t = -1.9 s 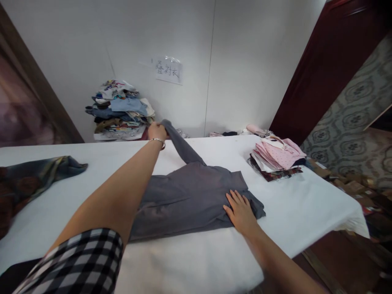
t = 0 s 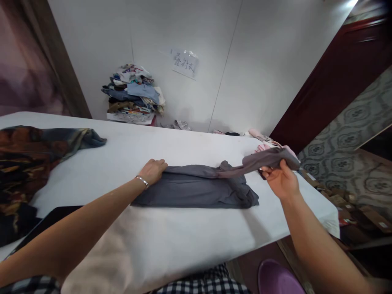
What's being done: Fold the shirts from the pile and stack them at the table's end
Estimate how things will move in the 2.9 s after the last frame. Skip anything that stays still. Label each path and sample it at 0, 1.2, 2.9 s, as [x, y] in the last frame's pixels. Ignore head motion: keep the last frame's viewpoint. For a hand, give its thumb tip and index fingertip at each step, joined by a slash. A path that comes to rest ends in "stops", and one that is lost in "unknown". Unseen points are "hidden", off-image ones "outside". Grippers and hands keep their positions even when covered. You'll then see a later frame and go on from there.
left hand: [160, 168]/[164, 171] [208, 208]/[208, 206] unknown
right hand: [279, 158]/[273, 157] [230, 169]/[224, 165] [234, 180]/[229, 178]

